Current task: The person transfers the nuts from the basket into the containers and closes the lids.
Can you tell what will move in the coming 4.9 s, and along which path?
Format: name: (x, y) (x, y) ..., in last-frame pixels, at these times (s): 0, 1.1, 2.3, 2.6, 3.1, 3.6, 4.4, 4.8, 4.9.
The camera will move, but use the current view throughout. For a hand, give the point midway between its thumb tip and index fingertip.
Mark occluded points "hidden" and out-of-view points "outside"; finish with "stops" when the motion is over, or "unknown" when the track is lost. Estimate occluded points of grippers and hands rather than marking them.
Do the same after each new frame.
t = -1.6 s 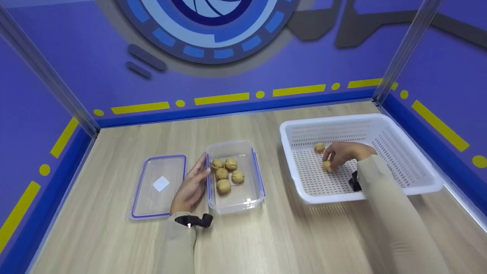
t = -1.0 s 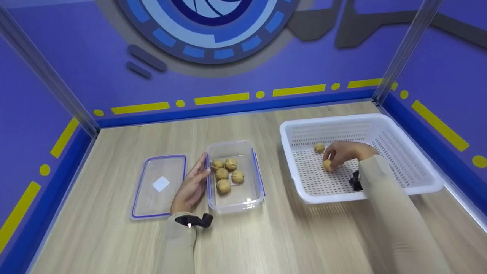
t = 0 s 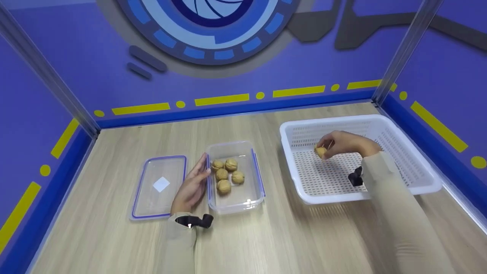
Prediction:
walnut: (322, 152) (294, 141) (245, 149) (237, 156) (230, 165) (230, 169) stops
right hand: (323, 157) (295, 145) (247, 154) (239, 160) (234, 169) stops

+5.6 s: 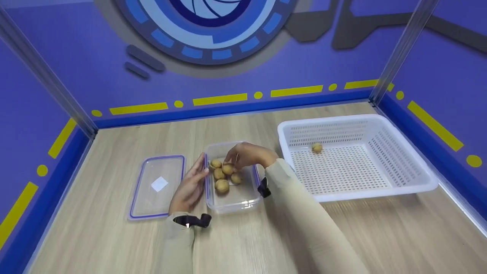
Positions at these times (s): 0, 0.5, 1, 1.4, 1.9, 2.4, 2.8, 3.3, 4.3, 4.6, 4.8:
right hand: (235, 169) (240, 158) (260, 143) (280, 138) (299, 139) (313, 145) (316, 149) (318, 153) (316, 154) (313, 151) (311, 148)

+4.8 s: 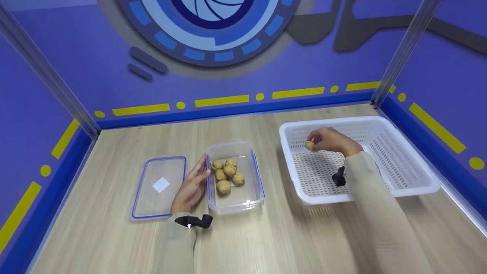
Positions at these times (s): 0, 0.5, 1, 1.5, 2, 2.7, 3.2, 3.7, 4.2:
walnut: (310, 145) (303, 140) (288, 141) (271, 149) (253, 156) (234, 167) (231, 173) (230, 178) (233, 181)
right hand: (312, 150) (305, 145) (290, 145) (275, 153) (256, 160) (239, 170) (235, 175) (236, 180) (237, 183)

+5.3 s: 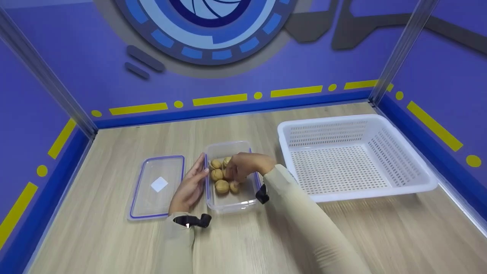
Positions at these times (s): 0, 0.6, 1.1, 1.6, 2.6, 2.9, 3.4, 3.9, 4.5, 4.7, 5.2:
right hand: (237, 183) (237, 181) (238, 178) (228, 159) (207, 157) (196, 168) (189, 187) (188, 193) (185, 195) (186, 195) (194, 180)

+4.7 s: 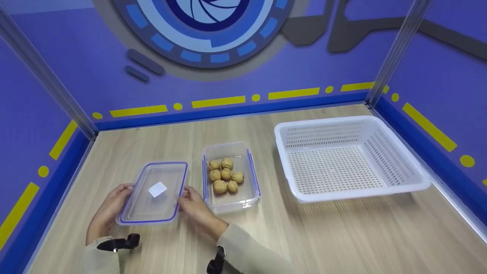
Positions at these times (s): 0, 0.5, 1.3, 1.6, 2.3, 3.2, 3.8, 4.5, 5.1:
clear plastic lid with blue rim: (154, 193) (162, 183) (206, 165) (218, 162) (230, 162) (226, 147) (226, 149) (227, 160) (228, 166)
left hand: (138, 190) (143, 183) (181, 167) (193, 164) (207, 165) (201, 154) (201, 159) stops
right hand: (184, 195) (192, 180) (232, 158) (245, 156) (257, 159) (258, 151) (258, 154) stops

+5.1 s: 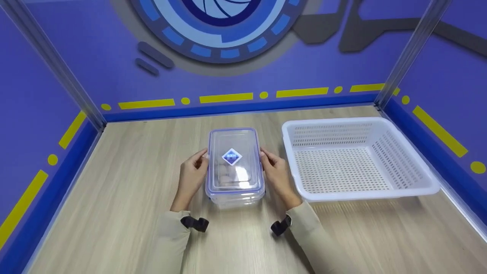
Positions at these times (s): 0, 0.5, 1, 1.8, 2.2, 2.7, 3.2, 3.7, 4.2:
left hand: (210, 156) (211, 156) (212, 159) (213, 162) stops

